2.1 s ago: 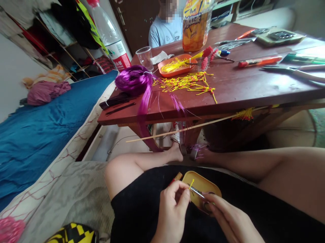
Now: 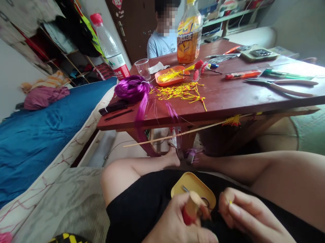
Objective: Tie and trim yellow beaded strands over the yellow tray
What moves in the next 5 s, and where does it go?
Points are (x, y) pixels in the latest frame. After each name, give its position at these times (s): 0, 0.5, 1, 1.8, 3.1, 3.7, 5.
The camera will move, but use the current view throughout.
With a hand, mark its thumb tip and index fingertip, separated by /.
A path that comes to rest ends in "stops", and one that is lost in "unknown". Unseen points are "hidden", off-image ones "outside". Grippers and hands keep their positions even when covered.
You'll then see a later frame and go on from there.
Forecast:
red thread spool: (190, 209) (194, 232) (194, 236) (194, 242) outside (189, 230) (144, 172)
yellow and green strand on wire: (230, 202) (215, 217) outside (206, 239) outside (238, 206) hidden
left hand: (219, 235)/(212, 220) outside outside (197, 215)/(205, 226) outside (210, 241)/(200, 220) (146, 164)/(147, 166)
right hand: (227, 203)/(229, 222) (218, 210)/(219, 225) outside outside (199, 235)/outside (241, 195)/(244, 211) unknown

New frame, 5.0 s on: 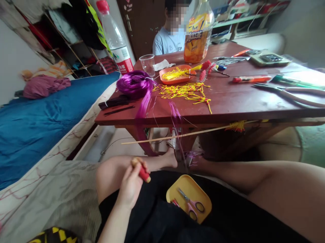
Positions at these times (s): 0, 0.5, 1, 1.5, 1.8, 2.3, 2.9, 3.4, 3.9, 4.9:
pink-handled scissors: (191, 205) (191, 205) (191, 205) (191, 205) (191, 205) (190, 203) (190, 202) (192, 208) (235, 211) (203, 194)
red thread spool: (142, 171) (160, 180) (161, 184) stops
yellow and green strand on wire: hidden hidden hidden (209, 201) (187, 197) (175, 191) (181, 198) (183, 204) (184, 217) (191, 217)
left hand: (144, 163)/(145, 165) (166, 180)/(167, 176) (159, 186)/(160, 176) (194, 202)/(196, 217) (174, 188)/(173, 198) (166, 184)/(164, 195) (170, 187)/(167, 198) (170, 190)/(167, 198) (176, 198)/(173, 208) (188, 209)/(184, 219)

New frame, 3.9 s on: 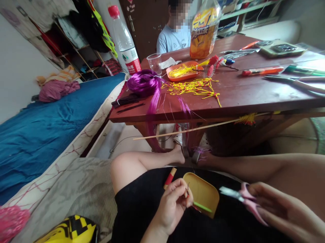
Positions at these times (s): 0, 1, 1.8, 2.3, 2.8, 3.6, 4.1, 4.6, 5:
pink-handled scissors: (245, 199) (213, 183) (219, 190) (223, 224) (209, 218) (204, 206) (203, 205) (202, 206) (222, 203)
yellow and green strand on wire: (196, 203) (202, 203) (202, 202) (201, 202) (198, 201) (198, 199) (198, 203) (196, 200) (194, 197)
left hand: (187, 186)/(184, 196) (199, 196)/(196, 206) (197, 189)/(194, 198) (196, 188)/(193, 197) (193, 191)/(190, 197) (191, 187)/(188, 193) (189, 185)/(194, 187) unknown
right hand: (241, 206)/(235, 196) (201, 188)/(203, 181) (204, 193)/(213, 187) outside/(213, 224) (205, 227)/(205, 228) (199, 211)/(197, 219) (195, 204)/(209, 226) (194, 200)/(206, 225) (230, 211)/(227, 203)

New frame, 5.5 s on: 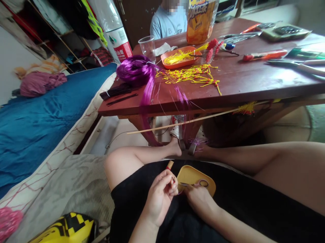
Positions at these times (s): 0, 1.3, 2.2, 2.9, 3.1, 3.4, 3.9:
yellow and green strand on wire: (177, 184) (193, 194) (192, 190) stops
red lighter: hidden (203, 181) (196, 183) stops
left hand: (174, 174)/(171, 183) (191, 179)/(188, 189) (189, 177)/(184, 186) stops
right hand: (187, 197)/(188, 193) (191, 185)/(196, 193) (195, 172)/(199, 193) stops

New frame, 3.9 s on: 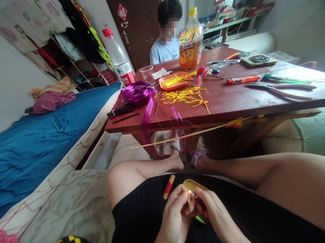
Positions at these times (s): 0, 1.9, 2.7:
yellow and green strand on wire: (192, 203) (183, 185) (194, 188)
red lighter: (198, 199) hidden (198, 214)
left hand: (188, 191)/(186, 201) (177, 188)/(180, 189) (194, 189)/(197, 195)
right hand: (194, 185)/(198, 211) (195, 206)/(192, 208) (195, 185)/(197, 194)

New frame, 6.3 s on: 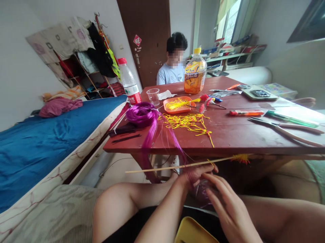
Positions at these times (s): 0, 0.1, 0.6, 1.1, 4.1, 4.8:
left hand: (218, 165)/(217, 171) (220, 163)/(222, 169) (191, 174)/(194, 174) (168, 198)/(174, 208) (178, 210)/(178, 218) (132, 142)/(135, 143)
right hand: (210, 189)/(205, 175) (217, 184)/(212, 167) (230, 175)/(228, 157) (171, 163)/(166, 157) unknown

